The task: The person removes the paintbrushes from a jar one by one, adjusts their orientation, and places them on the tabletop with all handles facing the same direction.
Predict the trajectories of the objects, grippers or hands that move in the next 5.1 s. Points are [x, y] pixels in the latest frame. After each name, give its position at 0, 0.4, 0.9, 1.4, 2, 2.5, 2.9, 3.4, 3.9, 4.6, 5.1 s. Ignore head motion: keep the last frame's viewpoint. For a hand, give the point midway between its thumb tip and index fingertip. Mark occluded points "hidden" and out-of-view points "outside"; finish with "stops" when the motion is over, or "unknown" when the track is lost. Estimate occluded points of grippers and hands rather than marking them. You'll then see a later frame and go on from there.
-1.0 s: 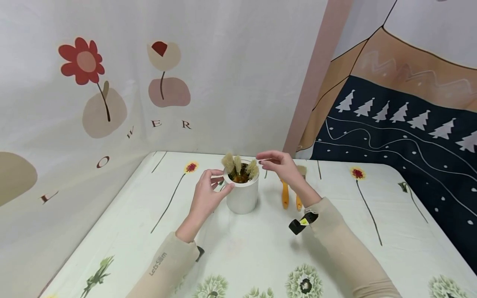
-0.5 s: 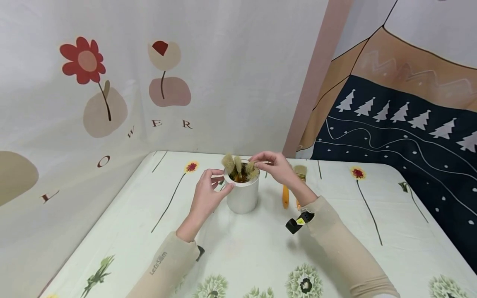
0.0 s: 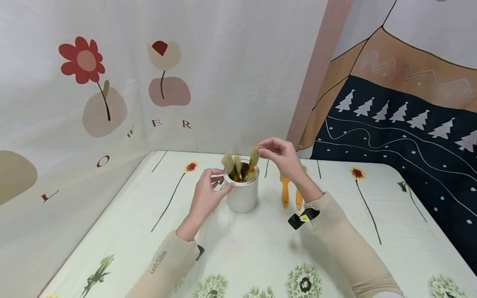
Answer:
narrow orange-handled paintbrush: [252, 164] [263, 153] [287, 148] [306, 154] [312, 168] [315, 176] [315, 182] [314, 185] stops
right hand: [253, 149] [273, 130] [300, 120] [314, 128] [316, 142] [316, 152] [314, 159] [313, 165] [316, 165] [300, 156] [281, 157]

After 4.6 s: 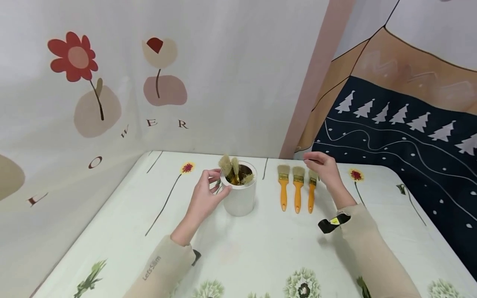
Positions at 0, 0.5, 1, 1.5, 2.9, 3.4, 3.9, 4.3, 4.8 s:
orange-handled paintbrush: [247, 179] [247, 179] [247, 179] [247, 179] [255, 169] [271, 154] [296, 150] [309, 156] [320, 163]
right hand: [299, 157] [280, 158] [263, 161] [248, 167] [260, 152] [286, 133] [307, 126] [317, 129] [328, 135]

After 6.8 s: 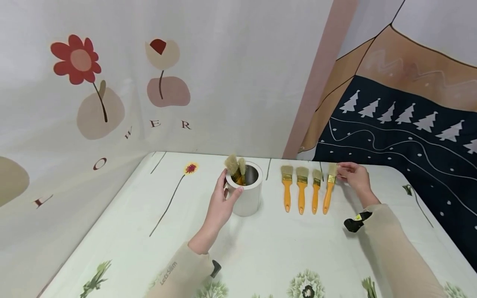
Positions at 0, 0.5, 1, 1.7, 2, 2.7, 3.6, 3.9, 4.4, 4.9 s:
right hand: [333, 166] [332, 170] [334, 168] [328, 169] [325, 171] [312, 174] [290, 167] [282, 164] [266, 162] [248, 160]

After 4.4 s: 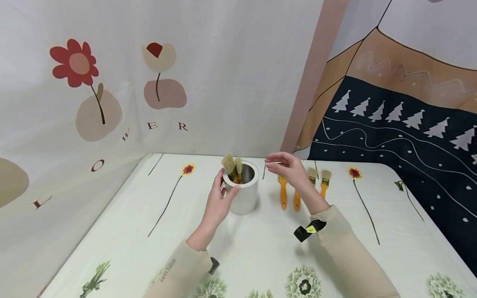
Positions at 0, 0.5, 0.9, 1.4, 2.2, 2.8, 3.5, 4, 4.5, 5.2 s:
orange-handled paintbrush: [239, 170] [239, 170] [239, 169] [241, 169] [312, 161] [334, 190] stops
wide orange-handled paintbrush: [232, 170] [232, 170] [232, 170] [232, 170] [232, 170] [232, 170] [232, 170] [232, 170] [232, 172] [243, 163]
right hand: [262, 160] [244, 159] [232, 161] [238, 161] [320, 135] [337, 167] [330, 164] [270, 150] [224, 161] [238, 144]

